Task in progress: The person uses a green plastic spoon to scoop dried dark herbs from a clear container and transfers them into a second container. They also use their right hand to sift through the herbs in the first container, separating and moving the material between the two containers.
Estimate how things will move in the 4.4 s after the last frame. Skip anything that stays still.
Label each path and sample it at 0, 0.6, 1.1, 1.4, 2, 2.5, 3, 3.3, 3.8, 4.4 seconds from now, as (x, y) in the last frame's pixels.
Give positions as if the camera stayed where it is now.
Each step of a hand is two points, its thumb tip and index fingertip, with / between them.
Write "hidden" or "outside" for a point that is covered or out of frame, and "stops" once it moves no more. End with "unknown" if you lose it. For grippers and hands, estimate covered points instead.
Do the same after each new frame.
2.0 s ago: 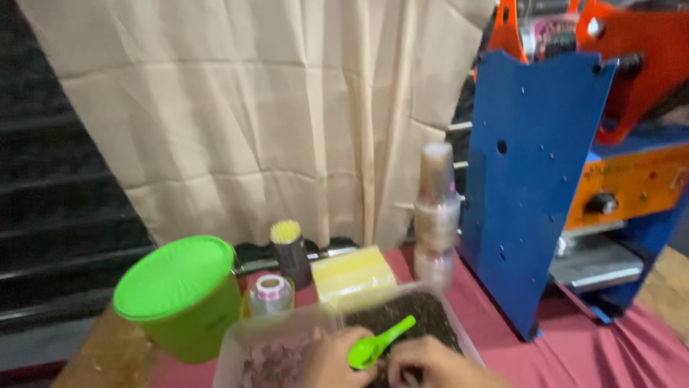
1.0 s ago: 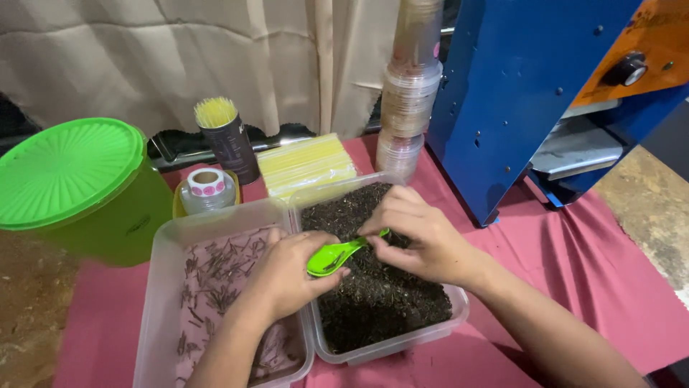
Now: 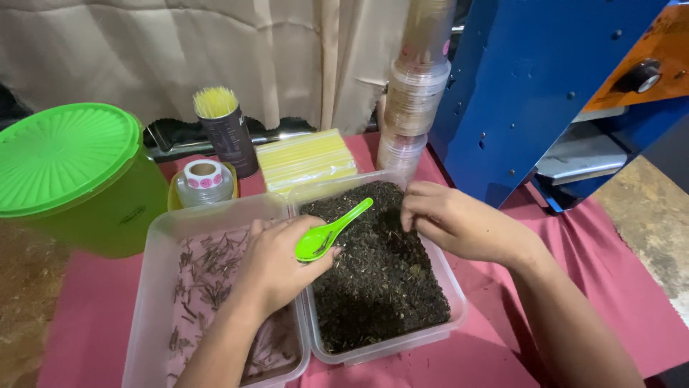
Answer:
green plastic spoon: (328, 233) (326, 233) (327, 233) (327, 233) (328, 236) (338, 246) (339, 244) stops
left hand: (333, 252)/(326, 230) (334, 253)/(323, 231) (334, 253)/(322, 231) (334, 254)/(323, 230) (336, 257)/(326, 234) (344, 268)/(335, 240) (344, 266)/(337, 239) (342, 262)/(339, 228) stops
right hand: (417, 218)/(411, 230) (409, 231)/(393, 227) (403, 236)/(396, 233) (401, 235)/(398, 234) (402, 230)/(407, 229) (390, 220)/(391, 221) (399, 211)/(395, 208) (419, 186)/(417, 187) (394, 226)/(399, 227) (399, 218)/(399, 222)

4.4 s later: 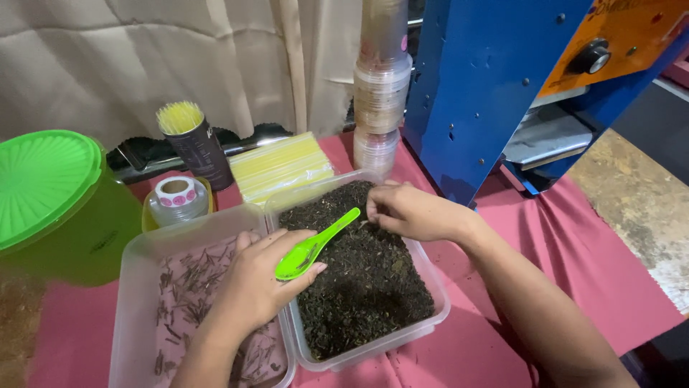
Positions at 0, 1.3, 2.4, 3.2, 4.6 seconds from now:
left hand: (320, 268)/(316, 237) (326, 274)/(320, 242) (320, 263)/(312, 218) (316, 262)/(309, 227) (316, 259)/(308, 227)
right hand: (376, 218)/(376, 222) (371, 218)/(361, 220) (378, 203)/(370, 202) (392, 178)/(387, 180) (369, 209)/(355, 202)

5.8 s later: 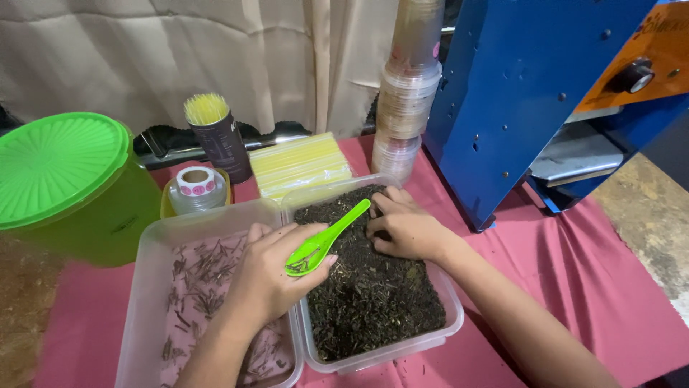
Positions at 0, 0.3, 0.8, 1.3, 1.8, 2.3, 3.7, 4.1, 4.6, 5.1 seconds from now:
green plastic spoon: (324, 240) (325, 240) (326, 240) (326, 242) (327, 244) (328, 246) (333, 253) stops
left hand: (333, 260)/(327, 230) (333, 261)/(327, 231) (333, 261)/(327, 230) (333, 263)/(328, 232) (334, 265)/(330, 234) (332, 268)/(330, 235) (339, 273)/(334, 243) (339, 273)/(335, 243) (338, 274)/(334, 243) (340, 279)/(336, 244)
right hand: (372, 245)/(373, 237) (373, 247)/(373, 238) (378, 241)/(380, 235) (378, 244)/(378, 238) (375, 241)/(377, 239) (381, 224)/(379, 224) (398, 222)/(390, 228) (404, 248)/(401, 252) (395, 232)/(399, 240) (389, 228)/(392, 230)

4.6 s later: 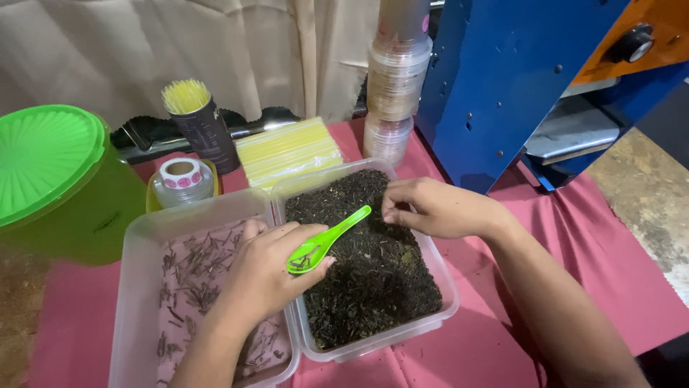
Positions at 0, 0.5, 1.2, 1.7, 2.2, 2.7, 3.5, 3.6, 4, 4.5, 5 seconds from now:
green plastic spoon: (325, 241) (326, 243) (328, 244) (328, 244) (328, 244) (328, 253) (325, 258) (325, 257) (323, 237) (326, 243) (329, 240)
left hand: (331, 262)/(326, 230) (333, 267)/(328, 232) (334, 268)/(328, 234) (334, 268)/(328, 233) (335, 268)/(330, 232) (339, 273)/(330, 237) (339, 274)/(332, 238) (338, 274)/(333, 238) (331, 263)/(322, 228) stops
right hand: (389, 217)/(393, 225) (382, 212)/(385, 214) (381, 211)/(371, 216) (389, 211)/(369, 215) (374, 235)/(343, 236) (377, 240)/(340, 242) (358, 255)/(331, 249) (358, 255)/(332, 250) (384, 226)/(359, 213) (378, 230)/(355, 207) (358, 226)/(345, 217)

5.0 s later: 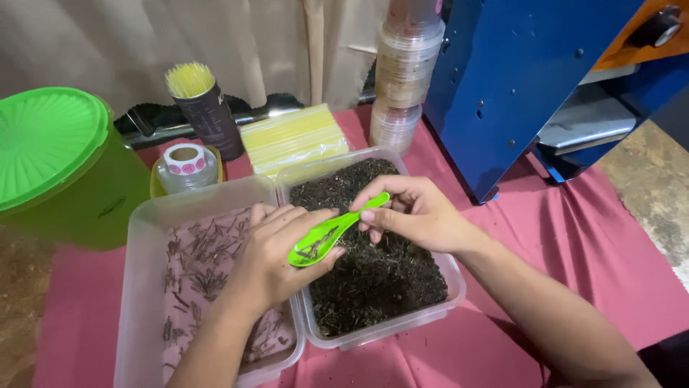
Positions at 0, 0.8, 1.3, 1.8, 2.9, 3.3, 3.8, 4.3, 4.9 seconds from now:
green plastic spoon: (335, 230) (334, 225) (331, 225) (330, 223) (331, 230) (332, 230) (335, 236) (338, 245) (332, 227)
left hand: (342, 251)/(335, 215) (336, 249)/(330, 217) (336, 247)/(329, 216) (335, 243)/(328, 214) (335, 249)/(327, 225) (336, 250)/(329, 227) (336, 256)/(330, 229) (340, 266)/(336, 237) (336, 249)/(326, 221)
right hand: (365, 216)/(352, 207) (382, 186)/(374, 183) (377, 185)/(372, 186) (354, 214)/(351, 197) (385, 279)/(387, 268) (385, 275)/(388, 272) (385, 264)/(375, 268) (351, 232)/(347, 235) (414, 272)/(421, 269)

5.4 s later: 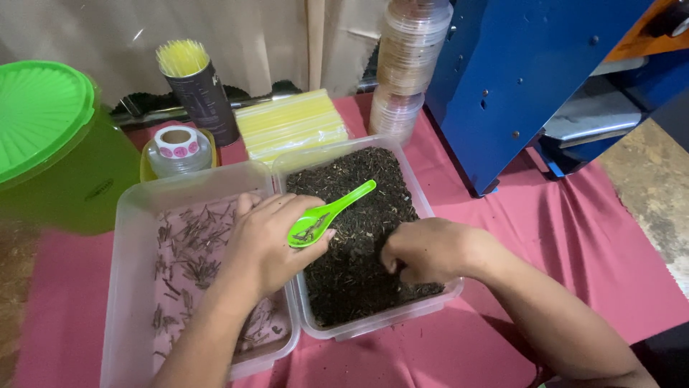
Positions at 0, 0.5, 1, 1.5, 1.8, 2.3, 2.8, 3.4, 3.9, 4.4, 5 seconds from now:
green plastic spoon: (327, 214) (328, 214) (327, 215) (325, 231) (329, 229) (337, 217) (338, 223) (335, 221) (335, 220) (338, 221) (318, 237)
left hand: (331, 235)/(322, 210) (331, 233)/(320, 211) (333, 235)/(321, 212) (341, 251)/(330, 217) (343, 249)/(331, 219) (343, 249)/(336, 208) (348, 260)/(335, 211) (341, 246)/(329, 217) (341, 246)/(330, 220) (339, 247)/(330, 218) (340, 259)/(329, 231)
right hand: (402, 276)/(396, 273) (414, 251)/(415, 246) (397, 250)/(396, 251) (342, 233)/(343, 238) (341, 215)/(337, 220) (388, 189)/(379, 165) (381, 205)/(367, 190) (391, 248)/(376, 257) (383, 261)/(383, 258) (397, 269)/(397, 261) (325, 227)/(337, 230)

